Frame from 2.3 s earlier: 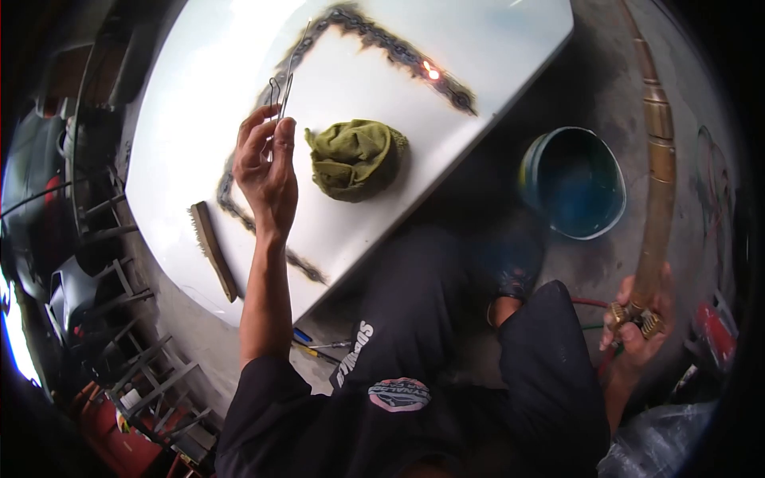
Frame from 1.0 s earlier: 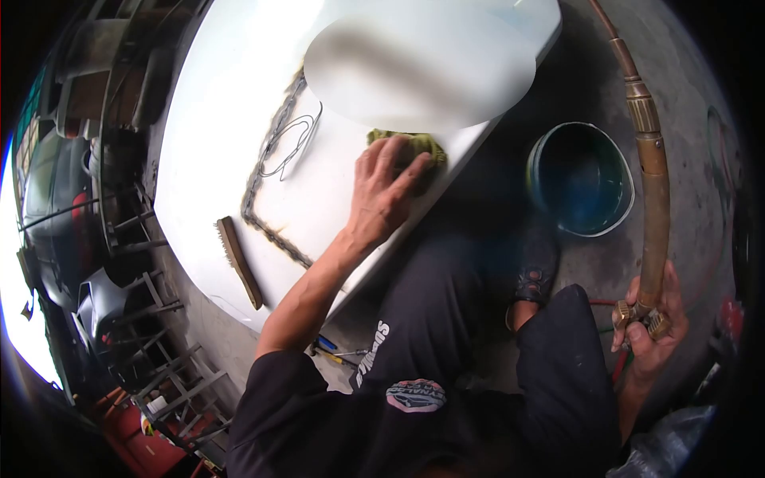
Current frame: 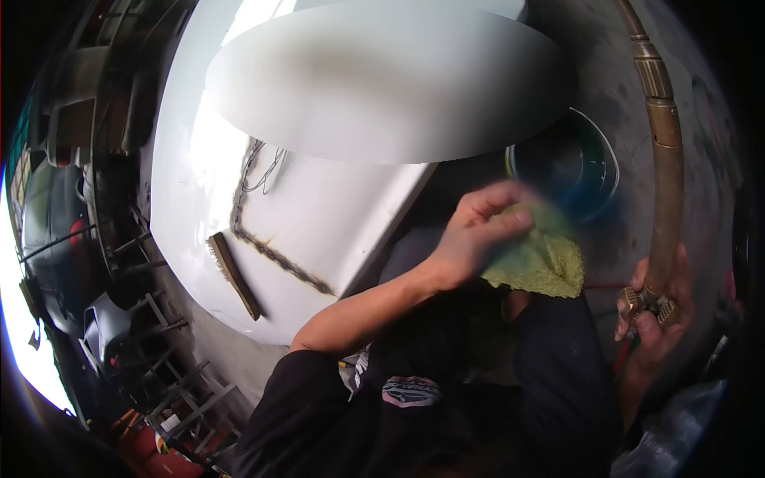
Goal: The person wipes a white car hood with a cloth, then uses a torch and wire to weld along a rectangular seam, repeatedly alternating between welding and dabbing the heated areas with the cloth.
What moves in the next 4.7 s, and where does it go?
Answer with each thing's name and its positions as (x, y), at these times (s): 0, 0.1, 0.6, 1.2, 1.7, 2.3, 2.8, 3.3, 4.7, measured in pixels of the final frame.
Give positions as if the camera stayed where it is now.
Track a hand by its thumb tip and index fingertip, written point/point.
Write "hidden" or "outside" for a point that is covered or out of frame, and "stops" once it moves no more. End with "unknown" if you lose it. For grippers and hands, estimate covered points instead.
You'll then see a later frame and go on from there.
green cloth: (540, 256) (516, 229) (429, 131) (329, 59) (519, 239) (446, 185) (445, 154) (401, 96) (443, 149)
brass welding torch: (667, 173) (667, 176) (666, 180) (667, 187) (677, 182) (678, 185) (674, 186) (672, 185) (679, 182)
left hand: (528, 216)/(540, 212) (489, 181)/(510, 180) (440, 156)/(437, 133) (318, 63)/(321, 60) (512, 217)/(526, 201) (426, 178)/(439, 164) (434, 169)/(445, 150) (387, 97)/(394, 87) (447, 174)/(452, 155)

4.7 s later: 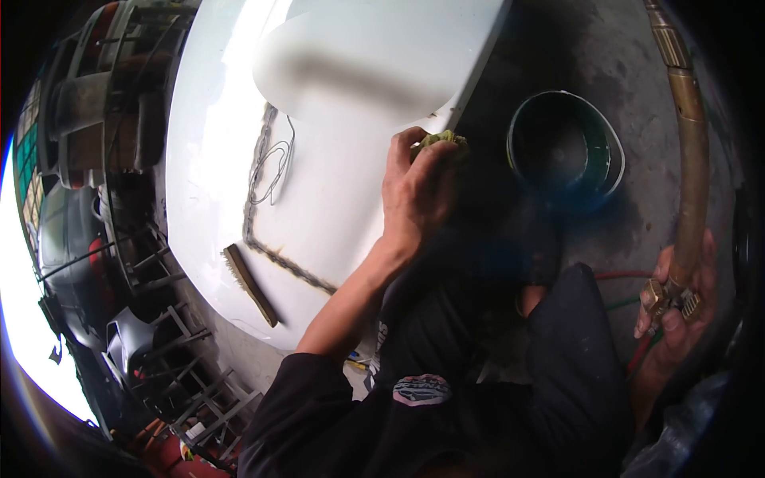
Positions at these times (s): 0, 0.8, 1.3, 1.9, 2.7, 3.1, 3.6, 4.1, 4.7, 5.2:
green cloth: (440, 142) (458, 160) (469, 172) (431, 107) (468, 174) (439, 145) (317, 76) (495, 174) (465, 140) (468, 121)
left hand: (448, 168)/(451, 147) (486, 209)/(508, 186) (459, 188)/(468, 164) (423, 138)/(428, 108) (439, 189)/(457, 171) (424, 174)/(438, 149) (304, 54)/(299, 53) (484, 194)/(489, 172) (455, 174)/(474, 145) (451, 149)/(462, 129)

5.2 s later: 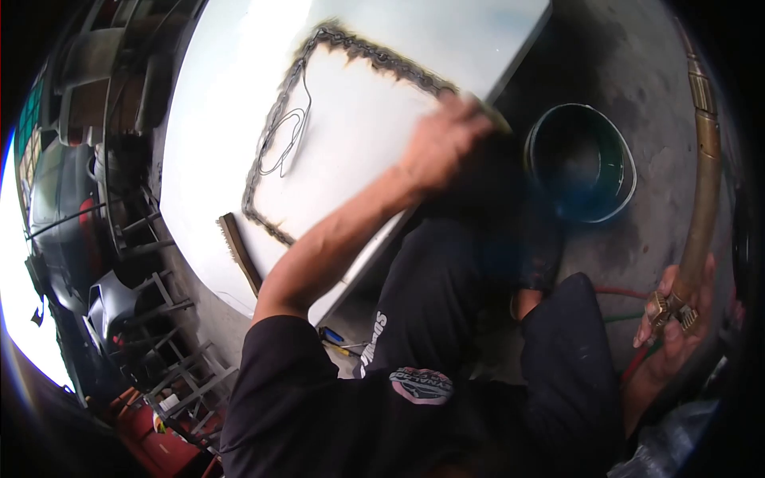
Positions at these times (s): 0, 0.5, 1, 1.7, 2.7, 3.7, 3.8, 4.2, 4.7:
green cloth: (493, 119) (421, 63) (358, 27) (518, 151) (345, 37) (405, 171) stops
bent welding wire: (286, 135) (286, 135) (286, 135) (286, 135) hidden (289, 113) (287, 99) (372, 129) (387, 121)
brass welding torch: (708, 185) (705, 186) (704, 193) (700, 186) (702, 192) (693, 177) (693, 178) (605, 175) (544, 184)
left hand: (475, 143)/(489, 126) (502, 208)/(521, 191) (350, 36)/(357, 26) (498, 181)/(521, 158) (330, 20)/(329, 19) (295, 132)/(278, 108) (292, 125)/(273, 101) (368, 145)/(386, 158) (383, 139)/(394, 157)
right hand: (674, 325)/(704, 248) (670, 327)/(704, 251) (669, 327)/(701, 252) (669, 325)/(701, 248) (668, 329)/(699, 254) (662, 331)/(698, 255) (659, 334)/(697, 253) (611, 334)/(635, 260) (580, 302)/(583, 243)

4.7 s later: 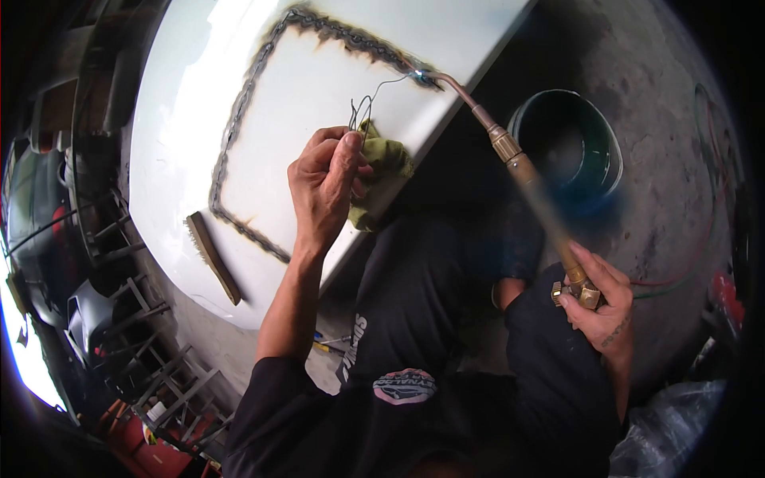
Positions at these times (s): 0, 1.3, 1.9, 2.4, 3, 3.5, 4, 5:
bent welding wire: (361, 115) (362, 121) (361, 119) (356, 123) (350, 120) (357, 118) (358, 118) (351, 128)

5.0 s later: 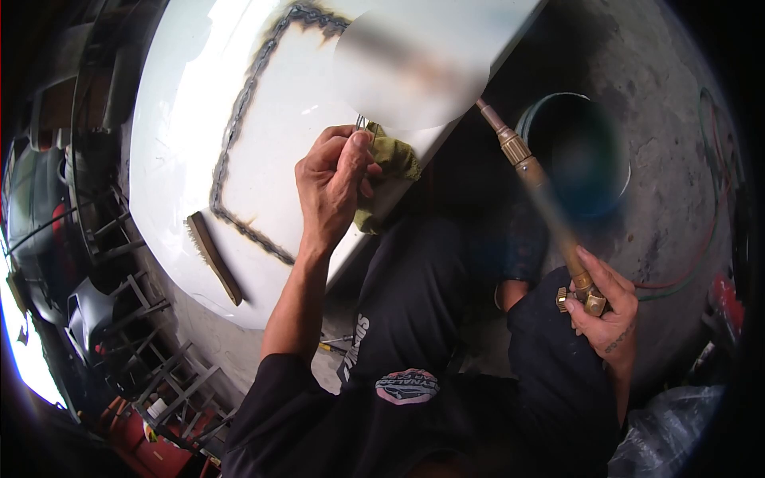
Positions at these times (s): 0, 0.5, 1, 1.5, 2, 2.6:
bent welding wire: (362, 123) (369, 112) (369, 111) (254, 109) (276, 115) (365, 128)
brass welding torch: (534, 180) (535, 180) (593, 176) (650, 175) (629, 181) (542, 181)
left hand: (362, 134)/(376, 151) (362, 134)/(376, 148) (362, 134)/(376, 153) (265, 129)/(260, 128) (283, 135)/(281, 132) (360, 138)/(367, 153)

